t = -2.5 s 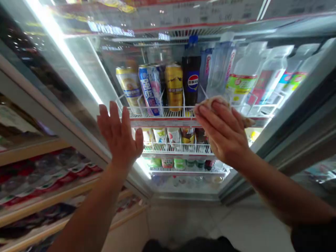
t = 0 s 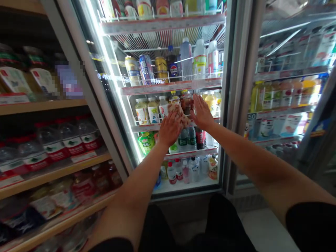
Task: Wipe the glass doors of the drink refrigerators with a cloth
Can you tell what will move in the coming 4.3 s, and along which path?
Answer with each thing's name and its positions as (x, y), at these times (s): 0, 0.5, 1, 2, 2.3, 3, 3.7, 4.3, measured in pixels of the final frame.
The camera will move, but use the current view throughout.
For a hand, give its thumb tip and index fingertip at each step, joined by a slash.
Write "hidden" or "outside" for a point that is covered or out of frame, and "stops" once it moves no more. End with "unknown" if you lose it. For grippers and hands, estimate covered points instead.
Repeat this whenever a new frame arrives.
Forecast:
beige patterned cloth: (177, 115) (154, 109) (164, 109) (162, 110) (164, 118) (152, 102) (172, 97) (151, 102)
left hand: (181, 126)/(182, 118) (161, 118)/(161, 107) (166, 120)/(172, 109) (163, 120)/(169, 111) (162, 126)/(168, 118) (158, 112)/(162, 99) (173, 108)/(182, 98) (159, 112)/(157, 98)
right hand: (192, 113)/(191, 95) (193, 119)/(192, 107) (191, 120)/(193, 106) (189, 124)/(194, 106) (190, 122)/(194, 106) (191, 122)/(194, 105) (196, 125)/(196, 111) (201, 115)/(207, 101)

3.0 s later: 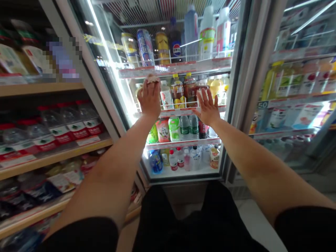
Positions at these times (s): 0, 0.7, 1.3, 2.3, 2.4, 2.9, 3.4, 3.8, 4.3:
beige patterned cloth: (150, 85) (173, 80) (149, 86) (155, 107) (152, 106) (142, 102) (153, 105) (158, 115) (133, 118)
left hand: (157, 97)/(161, 82) (173, 92)/(183, 82) (158, 97)/(156, 82) (156, 115)/(162, 106) unknown
right hand: (193, 110)/(197, 91) (198, 112)/(199, 97) (204, 102)/(212, 85) (198, 113)/(210, 88) (198, 110)/(210, 88) (202, 107)/(209, 89) stops

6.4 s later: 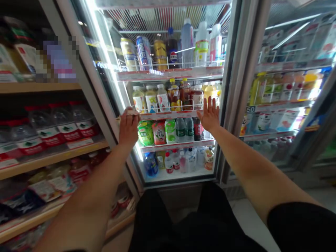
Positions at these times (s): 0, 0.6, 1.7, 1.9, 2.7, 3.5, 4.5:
beige patterned cloth: (129, 114) (141, 136) (153, 113) (170, 127) (149, 106) (131, 107) (169, 107)
left hand: (137, 125)/(139, 115) (146, 146)/(152, 137) (157, 122)/(163, 114) (170, 134)/(178, 133) (153, 116)/(159, 109) (138, 117)/(140, 107) (166, 116)/(175, 113)

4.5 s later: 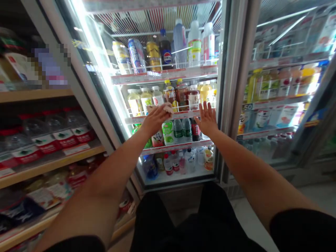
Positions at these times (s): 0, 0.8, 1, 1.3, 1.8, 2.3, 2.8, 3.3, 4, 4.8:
beige patterned cloth: (164, 109) (119, 92) (155, 109) (121, 98) (141, 102) (159, 106) (163, 109) (168, 115) (171, 118) (174, 121)
left hand: (162, 118)/(171, 115) (133, 101)/(128, 88) (155, 117)/(163, 113) (131, 110)/(131, 96) unknown

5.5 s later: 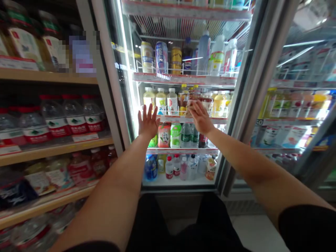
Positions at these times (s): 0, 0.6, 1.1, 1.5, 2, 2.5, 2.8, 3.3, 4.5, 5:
beige patterned cloth: (193, 109) (180, 115) (186, 108) (197, 102) (211, 97) (207, 103) (215, 97) (189, 103) (199, 112) (216, 104)
right hand: (194, 116)/(185, 109) (182, 120)/(171, 116) (190, 113)/(177, 109) (198, 108)/(187, 103) (207, 103)/(200, 95) (209, 107)/(197, 101) (214, 103)/(206, 94) (192, 107)/(180, 101) (203, 116)/(191, 113) (216, 110)/(206, 103)

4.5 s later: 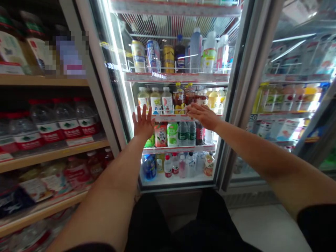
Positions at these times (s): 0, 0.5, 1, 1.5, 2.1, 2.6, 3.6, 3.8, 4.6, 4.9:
beige patterned cloth: (194, 111) (210, 102) (220, 98) (208, 102) (183, 114) (182, 98) (183, 104) (201, 93) (218, 98) (219, 105)
right hand: (197, 114)/(186, 111) (210, 107)/(200, 101) (220, 105)/(212, 97) (208, 109)/(199, 102) (184, 119)/(173, 116) (185, 107)/(174, 99) (187, 108)/(174, 104) (197, 101)/(188, 94) (215, 105)/(207, 98) (219, 110)/(210, 103)

